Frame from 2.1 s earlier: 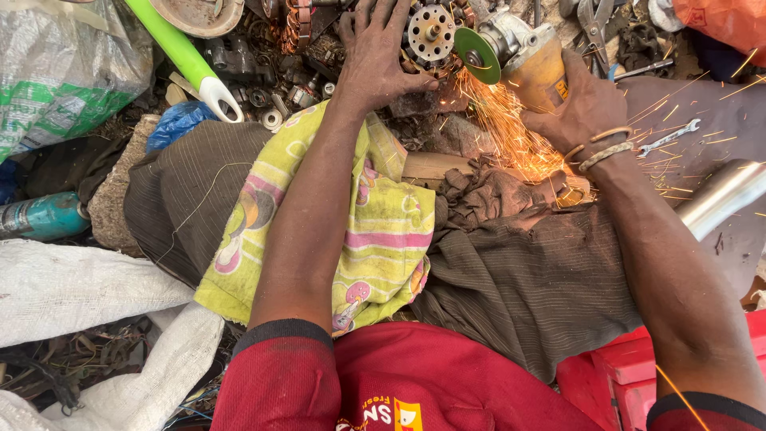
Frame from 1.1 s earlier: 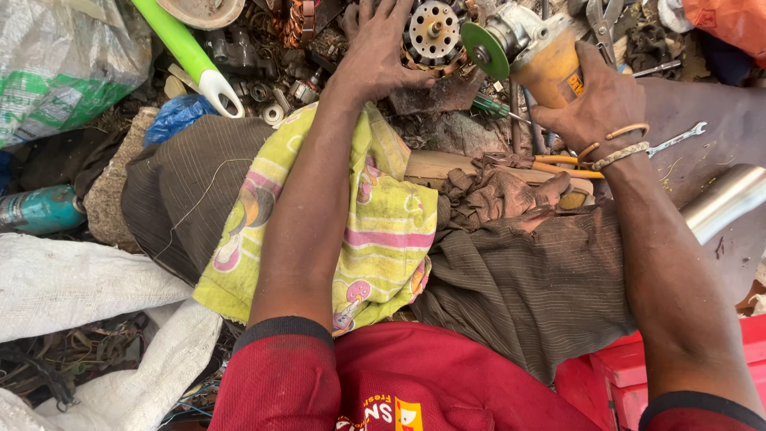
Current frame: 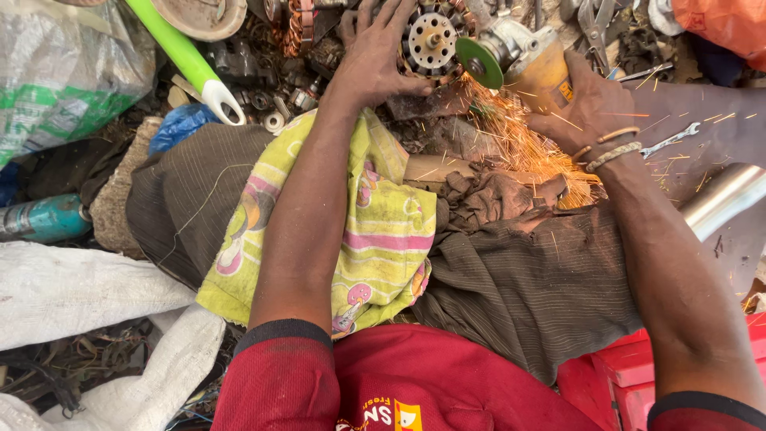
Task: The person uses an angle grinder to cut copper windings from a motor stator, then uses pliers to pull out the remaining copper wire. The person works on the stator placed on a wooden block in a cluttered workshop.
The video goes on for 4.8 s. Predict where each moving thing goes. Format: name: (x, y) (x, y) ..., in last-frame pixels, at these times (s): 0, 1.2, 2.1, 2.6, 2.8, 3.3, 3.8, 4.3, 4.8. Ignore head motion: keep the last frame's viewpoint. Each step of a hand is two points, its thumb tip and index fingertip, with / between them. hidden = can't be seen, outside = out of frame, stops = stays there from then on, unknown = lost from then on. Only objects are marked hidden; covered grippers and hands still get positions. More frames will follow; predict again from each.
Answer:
left hand: (429, 103)/outside (418, 98)/outside (424, 107)/outside (423, 94)/outside (423, 93)/(406, 2) (425, 93)/(407, 1) (428, 91)/outside (424, 90)/(407, 0) (423, 93)/(406, 3)

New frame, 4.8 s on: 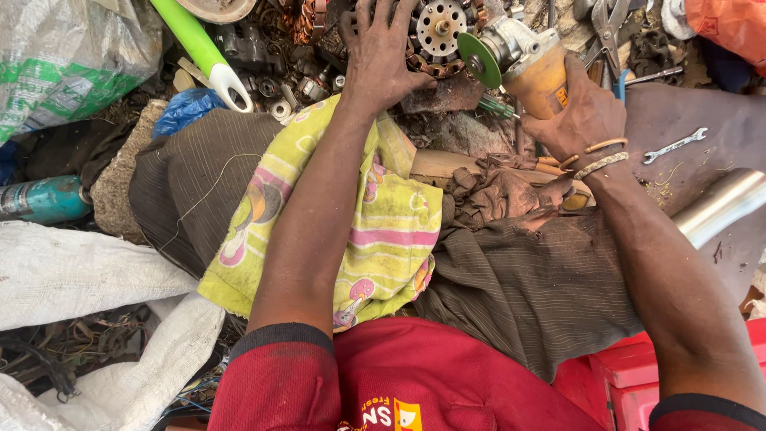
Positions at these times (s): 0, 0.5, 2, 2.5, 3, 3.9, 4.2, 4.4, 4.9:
yellow angle grinder with green disc: (535, 72) (546, 78) (551, 79) (548, 74) (544, 77) (549, 79) (546, 80) (548, 80) (560, 72)
left hand: (429, 87)/outside (449, 79)/outside (439, 84)/outside (436, 90)/outside (444, 89)/outside (439, 96)/outside (444, 99)/outside (447, 96)/outside (438, 101)/outside
right hand: (527, 116)/(563, 62) (529, 121)/(579, 54) (531, 123)/(575, 69) (535, 121)/(581, 61) (530, 119)/(570, 61) (529, 122)/(577, 63) (529, 126)/(578, 71) (533, 124)/(581, 67) (536, 116)/(582, 61)

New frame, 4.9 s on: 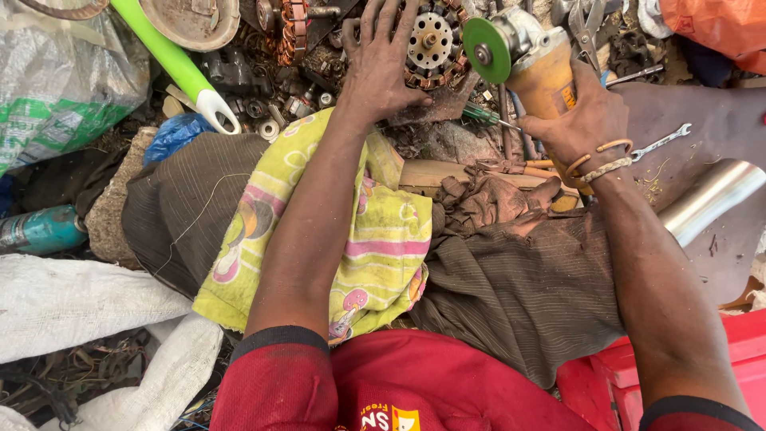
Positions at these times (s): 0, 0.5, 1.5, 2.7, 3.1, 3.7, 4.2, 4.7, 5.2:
yellow angle grinder with green disc: (542, 74) (527, 75) (525, 80) (526, 73) (522, 70) (542, 80) (523, 73) (521, 70) (527, 75)
left hand: (427, 107)/outside (429, 106)/outside (442, 96)/outside (431, 90)/outside (433, 91)/outside (434, 105)/(401, 2) (427, 93)/outside stops
right hand: (522, 118)/(563, 63) (515, 121)/(555, 61) (509, 118)/(553, 61) (514, 116)/(551, 67) (505, 107)/(548, 61) (520, 126)/(562, 78) (512, 117)/(551, 61) (508, 117)/(549, 62) (517, 123)/(556, 68)

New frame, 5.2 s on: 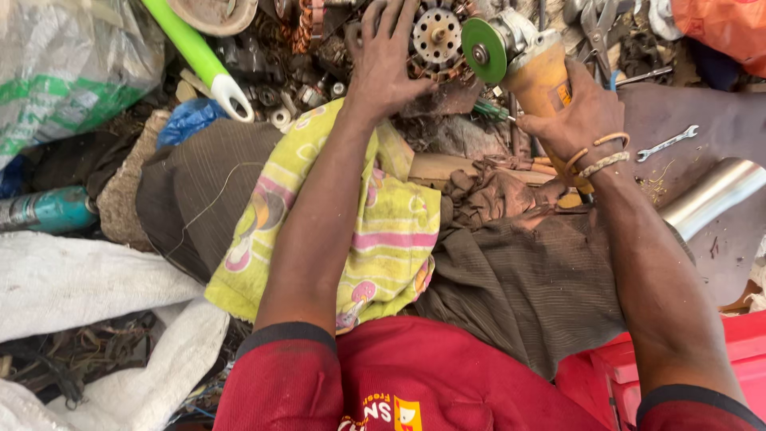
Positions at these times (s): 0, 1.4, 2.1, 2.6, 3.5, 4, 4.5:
yellow angle grinder with green disc: (536, 74) (536, 73) (530, 69) (543, 75) (528, 70) (535, 74) (520, 70)
left hand: (437, 90)/outside (433, 93)/outside (432, 84)/outside (432, 113)/(402, 5) (434, 94)/outside stops
right hand: (525, 122)/(565, 68) (520, 118)/(559, 63) (515, 113)/(560, 61) (524, 120)/(567, 64) (515, 123)/(556, 72) (518, 125)/(561, 61) (509, 113)/(545, 65)

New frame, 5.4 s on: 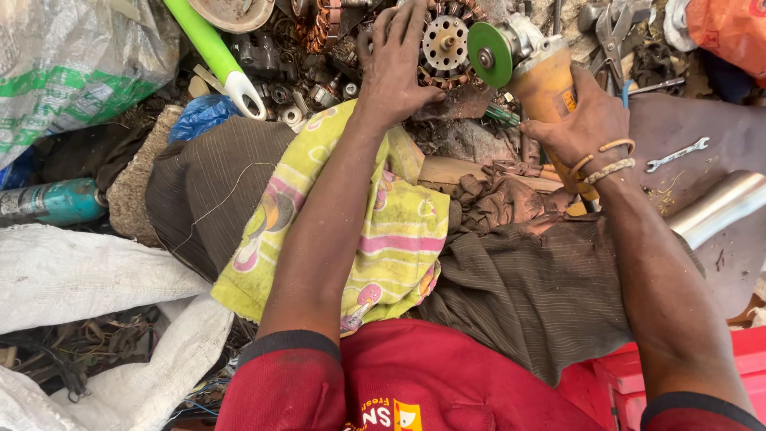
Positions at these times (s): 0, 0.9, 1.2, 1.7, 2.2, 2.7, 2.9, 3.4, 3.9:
right hand: (524, 129)/(566, 73) (532, 134)/(581, 67) (534, 130)/(574, 73) (526, 124)/(566, 75) (530, 136)/(575, 74) (527, 130)/(568, 72) (527, 124)/(568, 72) (524, 130)/(571, 71) (526, 133)/(565, 82)

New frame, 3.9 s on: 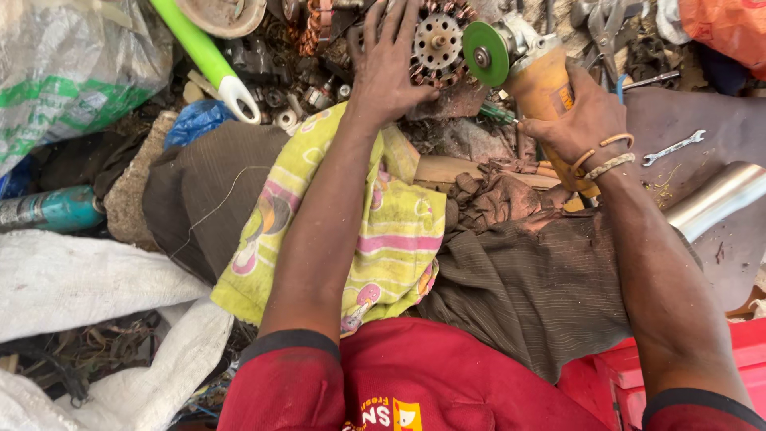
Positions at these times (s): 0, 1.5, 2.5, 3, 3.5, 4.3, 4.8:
yellow angle grinder with green disc: (540, 80) (533, 75) (619, 73) (754, 132) outside outside (759, 206)
round motor stator with copper windings: (438, 42) (441, 38) (451, 32) stops
left hand: (436, 104)/outside (436, 93)/outside (519, 127)/(501, 90) (686, 199)/(651, 162) (731, 214)/(763, 121) (655, 198)/(653, 167) (683, 166)/(689, 158)
right hand: (524, 128)/(562, 76) (520, 125)/(565, 60) (581, 103)/(619, 65) outside unknown

